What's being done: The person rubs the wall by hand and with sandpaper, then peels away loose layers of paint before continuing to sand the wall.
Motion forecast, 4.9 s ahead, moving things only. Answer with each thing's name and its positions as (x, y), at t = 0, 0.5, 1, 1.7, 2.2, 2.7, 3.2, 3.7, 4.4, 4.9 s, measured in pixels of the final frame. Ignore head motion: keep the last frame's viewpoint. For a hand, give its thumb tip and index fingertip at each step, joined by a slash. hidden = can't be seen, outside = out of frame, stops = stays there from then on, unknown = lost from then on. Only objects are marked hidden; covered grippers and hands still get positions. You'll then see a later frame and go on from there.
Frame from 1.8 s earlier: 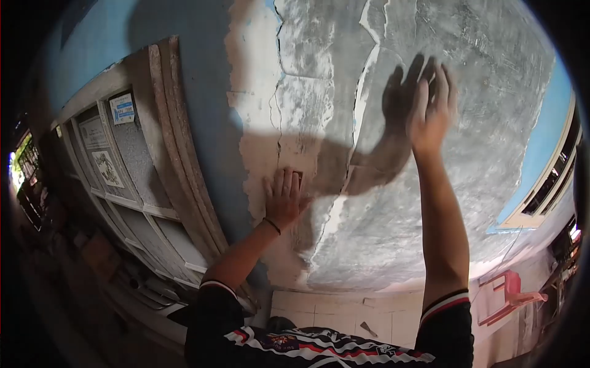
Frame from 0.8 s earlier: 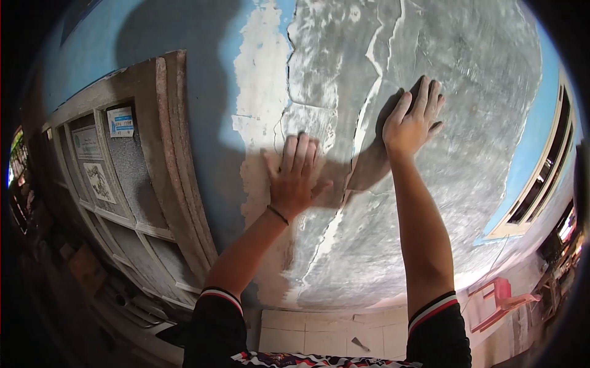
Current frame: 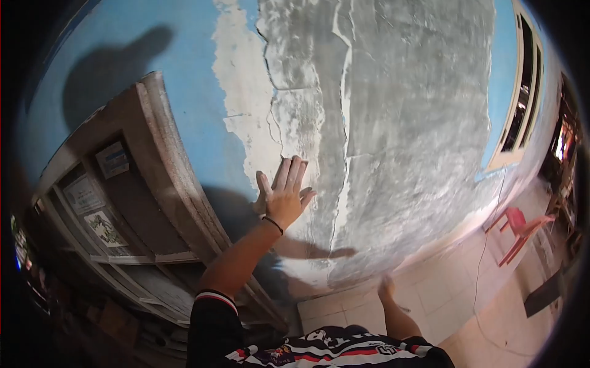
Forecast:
sheet of reddish-brown sandpaper with beige backing: (296, 167) (302, 140) (297, 154) (298, 183) (294, 179) (302, 164) (305, 147) (301, 149) (307, 171) (307, 177)
left hand: (313, 192)/(299, 164) (310, 165)/(312, 137) (312, 180)/(305, 151) (317, 204)/(304, 177) (311, 200)/(299, 173) (317, 184)/(307, 158) (323, 175)/(310, 148) (318, 173)/(310, 147) (314, 187)/(309, 164) (312, 189)/(309, 170)
right hand: (380, 280)/(382, 273) (377, 210)/(389, 194) (360, 115)/(376, 92) unknown

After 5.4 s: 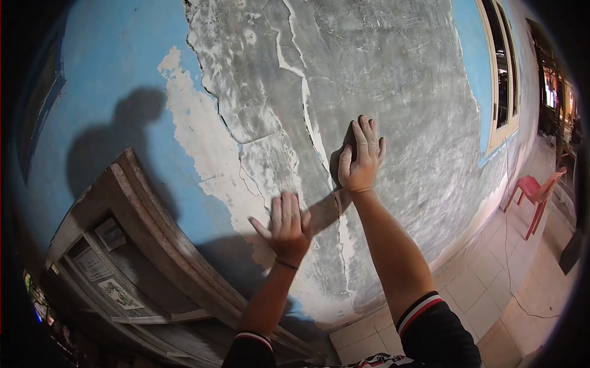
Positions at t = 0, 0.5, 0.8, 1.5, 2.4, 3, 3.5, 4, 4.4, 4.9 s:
sheet of reddish-brown sandpaper with beige backing: (288, 203) (273, 179) (273, 170) (278, 190) (262, 172) (267, 182) (265, 189) (271, 194) (284, 185) (291, 173)
left hand: (305, 212)/(291, 196) (291, 193)/(272, 174) (293, 185)/(274, 163) (290, 202)/(279, 182) (278, 188)/(268, 165) (280, 193)/(272, 173) (273, 198)/(267, 181) (283, 207)/(279, 187) (301, 194)/(288, 173) (307, 186)/(299, 164)

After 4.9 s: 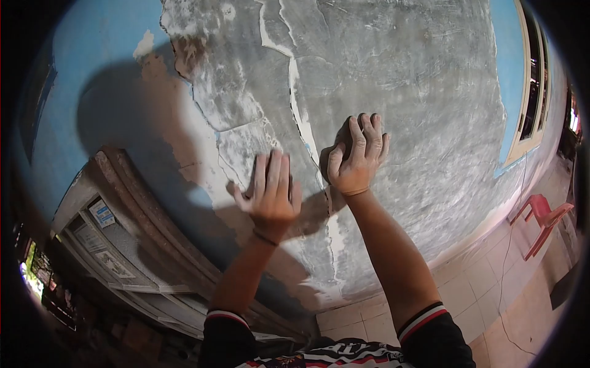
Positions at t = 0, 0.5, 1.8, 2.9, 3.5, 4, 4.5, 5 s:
sheet of reddish-brown sandpaper with beige backing: (274, 165) (269, 143) (256, 168) (266, 161) (267, 164) (269, 166) (272, 162) (272, 168)
left hand: (291, 180)/(283, 156) (287, 159)/(279, 134) (271, 174)/(246, 163) (276, 164)/(257, 169) (280, 163)/(263, 170) (280, 163)/(269, 168) (283, 160)/(270, 161) (282, 161)/(270, 162)

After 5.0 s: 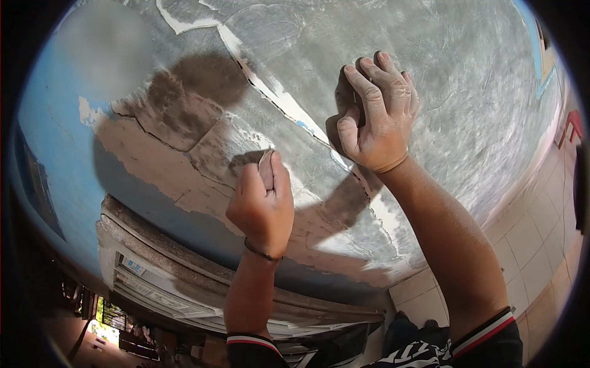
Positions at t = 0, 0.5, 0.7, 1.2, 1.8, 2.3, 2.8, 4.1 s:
sheet of reddish-brown sandpaper with beige backing: (266, 168) (261, 174) (262, 164) (268, 166) (266, 168) (258, 167) (256, 162) (259, 194)
left hand: (275, 155)/(262, 162) (271, 161)/(261, 177) (272, 153)/(262, 172) (279, 152)/(265, 162) (277, 156)/(263, 164) (273, 152)/(258, 162) (271, 151)/(257, 167) (270, 182)/(256, 194)

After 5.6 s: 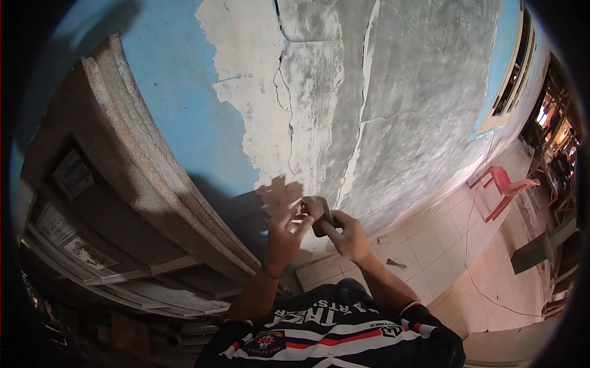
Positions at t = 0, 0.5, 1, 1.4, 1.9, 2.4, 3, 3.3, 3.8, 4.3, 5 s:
sheet of reddish-brown sandpaper with beige backing: (316, 213) (310, 218) (311, 175) (307, 170) (307, 169) (305, 162) (309, 141) (306, 159) (307, 148) (310, 139) (310, 141)
left hand: (312, 220)/(303, 201) (293, 219)/(299, 211) (298, 184)/(291, 183) (296, 174)/(293, 178) (290, 176)/(285, 176) (196, 240)/(175, 233) (195, 243)/(174, 227) (192, 241)/(175, 226) (211, 229)/(193, 211) (269, 159)/(292, 128) (283, 79)/(326, 43)
right hand: (322, 225)/(322, 217) (321, 216)/(322, 211) (323, 168)/(325, 170) (309, 187)/(314, 174) (293, 176)/(304, 155) (278, 176)/(297, 152) (273, 159)/(298, 131) (275, 178)/(293, 151) (275, 166)/(294, 138) (281, 161)/(298, 129) (280, 163)/(295, 134)

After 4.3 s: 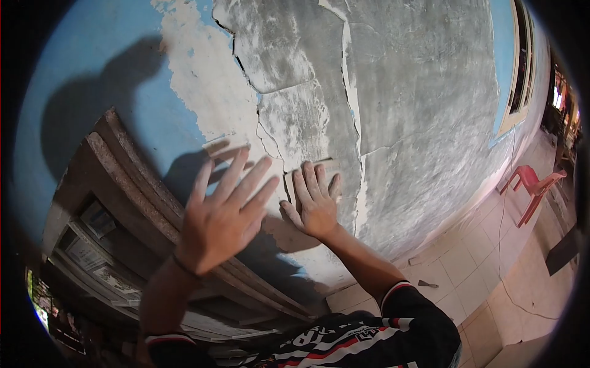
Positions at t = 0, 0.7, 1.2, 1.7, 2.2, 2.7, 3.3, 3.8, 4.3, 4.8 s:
sheet of reddish-brown sandpaper with beige backing: (310, 179) (311, 182) (307, 187) (307, 198) (310, 205) (311, 202) (304, 160) (306, 158) (303, 171) (305, 191)
left hand: (258, 211)/(274, 181) (265, 131)/(296, 87) (262, 129)/(300, 89) (265, 121)/(299, 89) unknown
right hand: (284, 203)/(297, 171) (283, 205)/(294, 176) (277, 209)/(291, 182) (280, 218)/(294, 192) (289, 220)/(299, 196) (296, 222)/(297, 198) (285, 187)/(287, 160) (287, 183)/(288, 155) (287, 192)/(286, 165) (292, 211)/(290, 186)

